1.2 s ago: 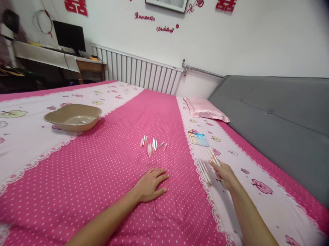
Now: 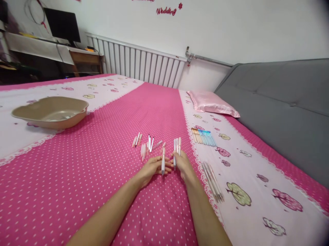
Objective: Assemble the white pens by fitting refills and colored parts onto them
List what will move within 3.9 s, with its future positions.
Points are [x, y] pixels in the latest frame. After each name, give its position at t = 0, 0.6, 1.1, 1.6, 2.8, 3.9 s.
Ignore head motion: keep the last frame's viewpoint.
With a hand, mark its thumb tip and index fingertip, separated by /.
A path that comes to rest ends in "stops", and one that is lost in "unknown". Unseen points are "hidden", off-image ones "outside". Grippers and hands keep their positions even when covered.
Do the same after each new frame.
white pen: [163, 160] [165, 157] [173, 151] stops
white pen: [175, 150] [178, 161] [178, 166] stops
white pen: [179, 148] [181, 155] hidden hidden hidden hidden
white pen: [177, 148] [179, 158] hidden hidden hidden hidden
left hand: [165, 161]/[168, 161] [169, 164]/[167, 160] [165, 160]/[162, 154] [163, 157]/[161, 159] [161, 157]/[159, 155] [157, 153]/[159, 165]
right hand: [174, 152]/[174, 154] [177, 154]/[179, 155] [173, 147]/[172, 149] [171, 148]/[171, 149] [171, 149]/[173, 145] [169, 150]/[170, 145]

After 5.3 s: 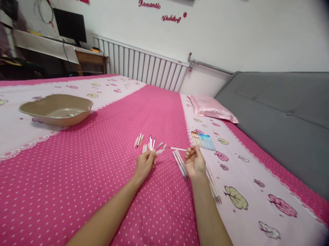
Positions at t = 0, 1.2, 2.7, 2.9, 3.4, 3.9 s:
white pen: [180, 150] [165, 151] hidden hidden hidden hidden
white pen: [178, 163] hidden [173, 149] stops
left hand: [155, 150]/[157, 158] [153, 149]/[154, 153] [170, 162]/[166, 156] [167, 158]/[166, 157] [163, 153]/[168, 160] [161, 152]/[164, 163]
right hand: [196, 143]/[192, 148] [166, 153]/[169, 149] [170, 150]/[171, 151] [171, 149]/[171, 151] [173, 148]/[169, 147] [174, 148]/[171, 146]

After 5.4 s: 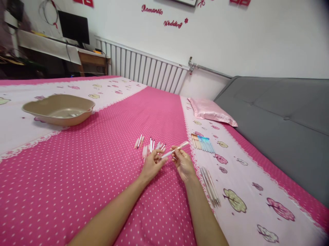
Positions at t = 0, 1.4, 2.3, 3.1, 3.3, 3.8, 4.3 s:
white pen: hidden [181, 166] hidden [178, 161] [179, 165] [171, 151] [172, 151]
left hand: [167, 158]/[165, 155] [164, 155]/[164, 165] [142, 139]/[146, 144] [142, 144]/[139, 144] [143, 143]/[142, 144] [167, 164]/[163, 155] [164, 158]/[164, 159]
right hand: [175, 149]/[173, 147] [191, 145]/[188, 145] [165, 153]/[163, 159] [178, 159]/[178, 157] [178, 164]/[179, 166] [172, 150]/[172, 150] [168, 152]/[170, 152]

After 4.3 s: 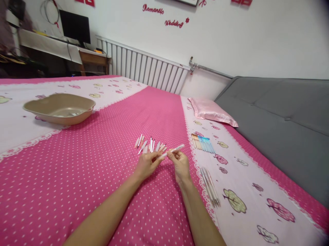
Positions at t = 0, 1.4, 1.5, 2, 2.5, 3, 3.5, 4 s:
white pen: [172, 151] [173, 149] [172, 149] [173, 149] [172, 150] [168, 151] [181, 149] [167, 150]
left hand: [164, 158]/[164, 158] [160, 152]/[160, 161] [157, 149]/[159, 162] [159, 152]/[159, 162] [162, 154]/[161, 156] [156, 149]/[157, 162] [154, 147]/[154, 159] [155, 146]/[158, 155]
right hand: [168, 152]/[170, 151] [170, 150]/[172, 146] [171, 150]/[172, 146] [171, 150]/[172, 146] [172, 150]/[173, 146] [185, 146]/[185, 145] [198, 145]/[195, 147] [164, 153]/[159, 155]

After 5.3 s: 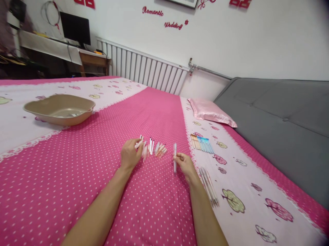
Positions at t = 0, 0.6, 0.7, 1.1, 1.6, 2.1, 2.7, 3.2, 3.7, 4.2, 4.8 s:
left hand: [144, 144]/[143, 141] [163, 159]/[164, 156] [163, 158]/[164, 158] [160, 153]/[162, 160] [158, 152]/[159, 161] [159, 154]/[160, 160] [158, 152]/[158, 162] [162, 156]/[160, 157] [157, 151]/[157, 165] [157, 151]/[156, 164] [155, 148]/[155, 154]

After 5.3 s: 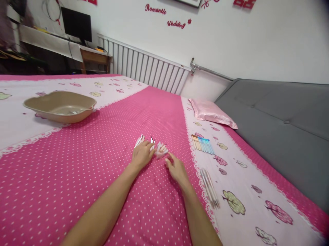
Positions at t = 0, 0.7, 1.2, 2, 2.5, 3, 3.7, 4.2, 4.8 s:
pair of white pens: [208, 189] [203, 188] [192, 179] [168, 160] [167, 159] [173, 161] [174, 157] stops
pair of white pens: [212, 188] [206, 188] [196, 182] [174, 170] [189, 176] [183, 186] stops
left hand: [156, 149]/[156, 146] [153, 155]/[152, 152] [162, 157]/[161, 155] [174, 169]/[175, 171] [173, 167]/[170, 169] [176, 173]/[176, 178] [169, 161]/[165, 162] [163, 155]/[166, 169] [162, 155]/[164, 166]
right hand: [167, 158]/[168, 152] [201, 173]/[200, 167] unknown

